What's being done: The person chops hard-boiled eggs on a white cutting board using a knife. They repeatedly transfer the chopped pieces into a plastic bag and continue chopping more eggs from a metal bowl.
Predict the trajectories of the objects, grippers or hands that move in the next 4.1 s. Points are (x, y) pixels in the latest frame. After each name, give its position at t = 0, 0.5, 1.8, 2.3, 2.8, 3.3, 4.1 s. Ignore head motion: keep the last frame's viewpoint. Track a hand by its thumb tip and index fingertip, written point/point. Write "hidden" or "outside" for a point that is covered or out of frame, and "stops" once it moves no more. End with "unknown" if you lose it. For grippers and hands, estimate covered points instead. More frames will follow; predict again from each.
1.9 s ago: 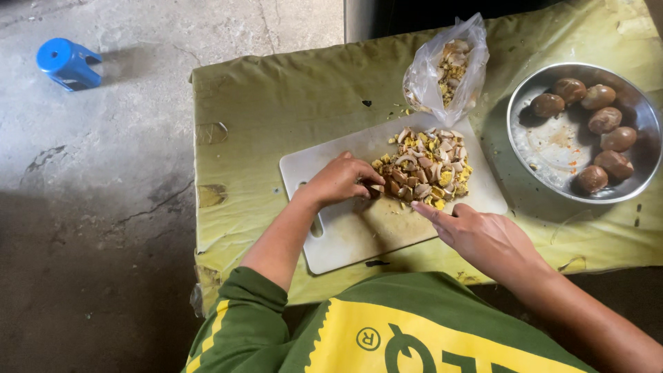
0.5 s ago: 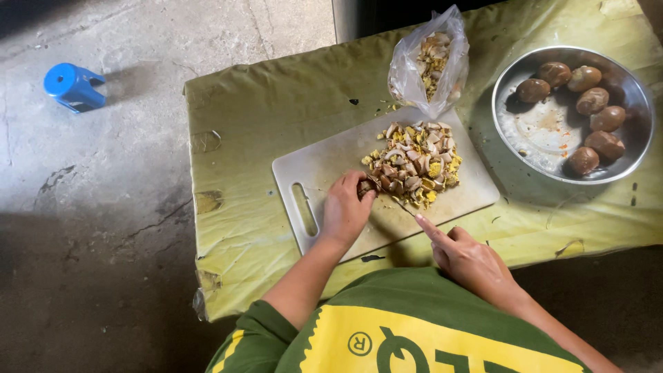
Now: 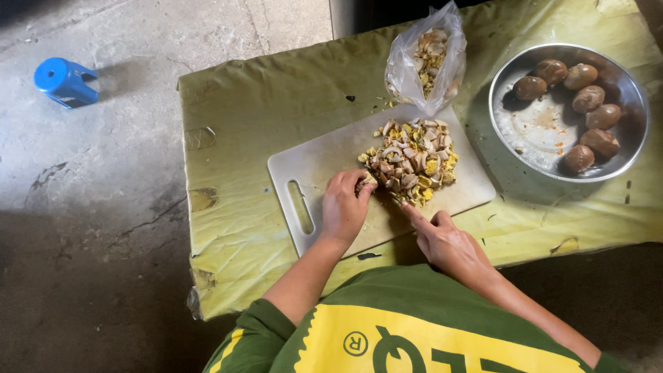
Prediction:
right hand: (420, 237)/(406, 202) (416, 236)/(401, 201) (431, 247)/(412, 213) (429, 244)/(410, 211) (422, 237)/(404, 205) (413, 239)/(397, 208) (433, 245)/(420, 210)

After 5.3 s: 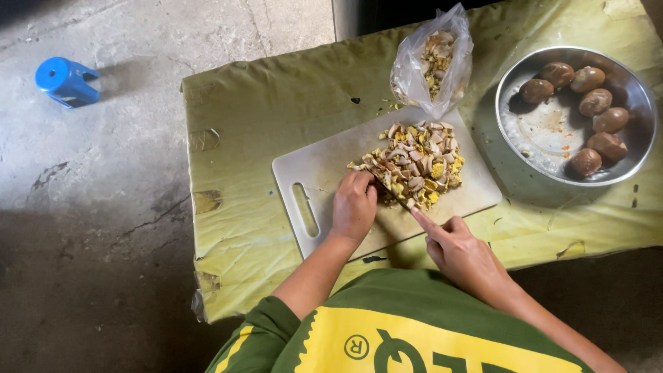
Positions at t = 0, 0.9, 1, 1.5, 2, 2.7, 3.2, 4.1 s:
black-handled kitchen knife: (402, 202) (402, 199) (405, 203) (405, 198) (403, 210) (413, 209) (420, 219) (457, 215)
left hand: (372, 186)/(373, 178) (370, 186)/(370, 179) (371, 187)/(370, 177) (369, 187)/(369, 178) (370, 184)/(368, 176) (372, 188)/(371, 175) (370, 187)/(371, 180) (379, 170)/(359, 159)
right hand: (432, 245)/(415, 209) (424, 235)/(409, 202) (429, 242)/(413, 208) (427, 237)/(414, 202) (420, 240)/(407, 206) (435, 244)/(420, 209) (451, 249)/(428, 216) (482, 241)/(465, 212)

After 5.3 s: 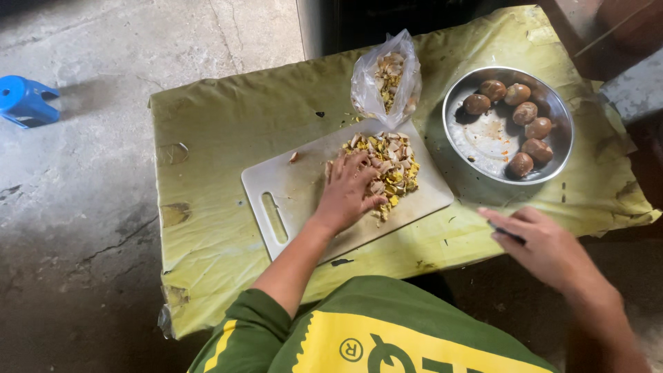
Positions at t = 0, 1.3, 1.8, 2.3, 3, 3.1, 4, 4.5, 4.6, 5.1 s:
black-handled kitchen knife: (487, 220) (478, 186) (500, 186) (500, 186) (500, 186) (500, 186) (500, 186) (481, 187) (481, 190) (477, 194)
pile of chopped egg: (381, 171) (375, 175) (372, 173) (380, 176) (390, 164) (391, 162) (382, 178) stops
left hand: (385, 199)/(374, 171) (398, 195)/(388, 161) (380, 184)/(385, 171) (374, 177)/(365, 158) (399, 114)/(392, 98) (413, 90)/(405, 76) (377, 74)/(368, 79) (364, 79)/(365, 77) (361, 79)/(362, 76) (356, 124)/(361, 117)
right hand: (493, 235)/(481, 210) (472, 223)/(465, 199) (467, 197)/(459, 176) (397, 80)/(401, 56) (402, 88)/(403, 73) (401, 86)/(403, 75) (419, 84)/(412, 76) (474, 223)/(468, 211) (480, 230)/(473, 206) (475, 219)/(473, 191)

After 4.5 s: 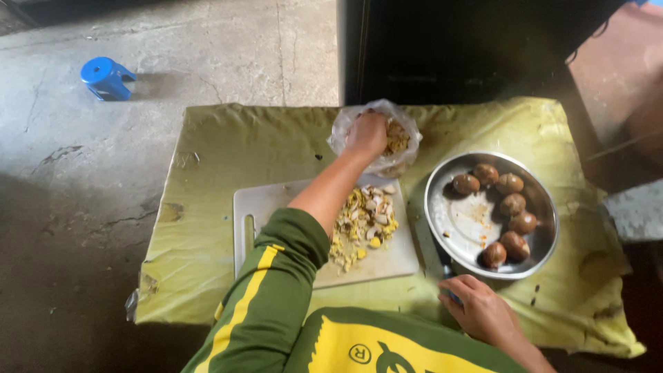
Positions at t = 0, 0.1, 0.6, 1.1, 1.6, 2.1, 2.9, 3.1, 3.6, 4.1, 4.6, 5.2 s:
black-handled kitchen knife: (443, 262) (445, 265) (437, 268) (400, 234) (389, 241) (374, 238) (377, 250) (383, 249) (406, 253) (403, 255) (406, 255) (416, 263)
pile of chopped egg: (363, 223) (363, 223) (363, 223) (358, 218) (354, 221) (346, 230) (349, 226) (350, 219) (345, 220) (343, 221) (346, 219) (353, 235)
left hand: (380, 127)/(383, 126) (377, 127)/(380, 124) (349, 167)/(355, 161) (333, 208)/(335, 189) (356, 184)/(358, 175) (346, 201)/(348, 195) (372, 258)/(355, 198) (376, 248)/(358, 200) (366, 231)/(360, 216) (354, 211)/(356, 204) (347, 189)/(335, 176) (389, 143)/(386, 122)
right hand: (442, 297)/(441, 282) (448, 306)/(448, 279) (446, 293)/(452, 265) (421, 261)/(423, 238) (407, 266)/(407, 243) (406, 272)/(399, 248) (396, 280)/(395, 255) (406, 281)/(404, 258) (430, 288)/(426, 266) (430, 286)/(424, 265) (430, 284)/(425, 263) (434, 298)/(429, 276)

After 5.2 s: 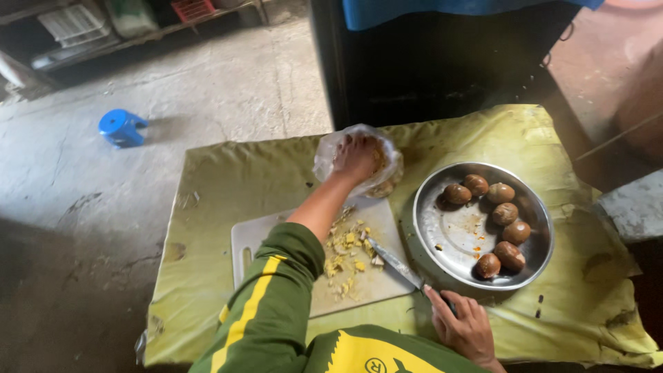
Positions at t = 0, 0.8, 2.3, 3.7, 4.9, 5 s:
black-handled kitchen knife: (409, 276) (406, 276) (370, 270) (374, 284) (341, 286) (341, 282)
pile of chopped egg: (349, 254) (349, 254) (335, 248) (339, 263) (330, 245) (328, 240)
left hand: (378, 156)/(373, 136) (367, 135)/(357, 131) (323, 234)/(332, 221) (345, 289)/(331, 234) (344, 260)/(332, 223) (346, 256)/(332, 218)
right hand: (438, 309)/(429, 286) (427, 309)/(422, 284) (376, 298)/(382, 275) (378, 325)/(390, 299) (345, 319)/(349, 288) (346, 316)/(349, 283)

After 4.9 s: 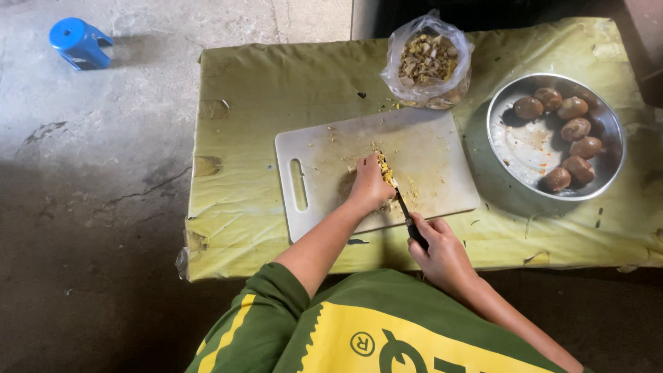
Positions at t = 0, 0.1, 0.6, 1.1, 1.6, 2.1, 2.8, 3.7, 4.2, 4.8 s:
black-handled kitchen knife: (405, 210) (408, 206) (451, 105) (458, 89) (458, 107) (470, 127) (424, 189) (432, 193) (445, 211) (406, 219)
pile of chopped egg: (386, 173) (387, 167) (434, 57) (439, 54) (387, 195) (387, 195) (386, 167) (389, 178) (395, 185) (387, 182)
left hand: (391, 191)/(375, 155) (394, 186)/(377, 149) (433, 86)/(422, 56) (421, 59)/(429, 34) (436, 81)/(433, 71) (413, 63)/(426, 51) (392, 112)/(390, 109) (362, 166)/(371, 158) (379, 187)/(380, 168) (384, 192)/(381, 171)
right hand: (413, 241)/(414, 212) (416, 238)/(416, 207) (453, 139)/(461, 112) (462, 117)/(468, 91) (459, 113)/(454, 99) (487, 156)/(480, 139) (447, 209)/(440, 193) (451, 213)/(449, 194) (453, 243)/(457, 228) (415, 250)/(420, 231)

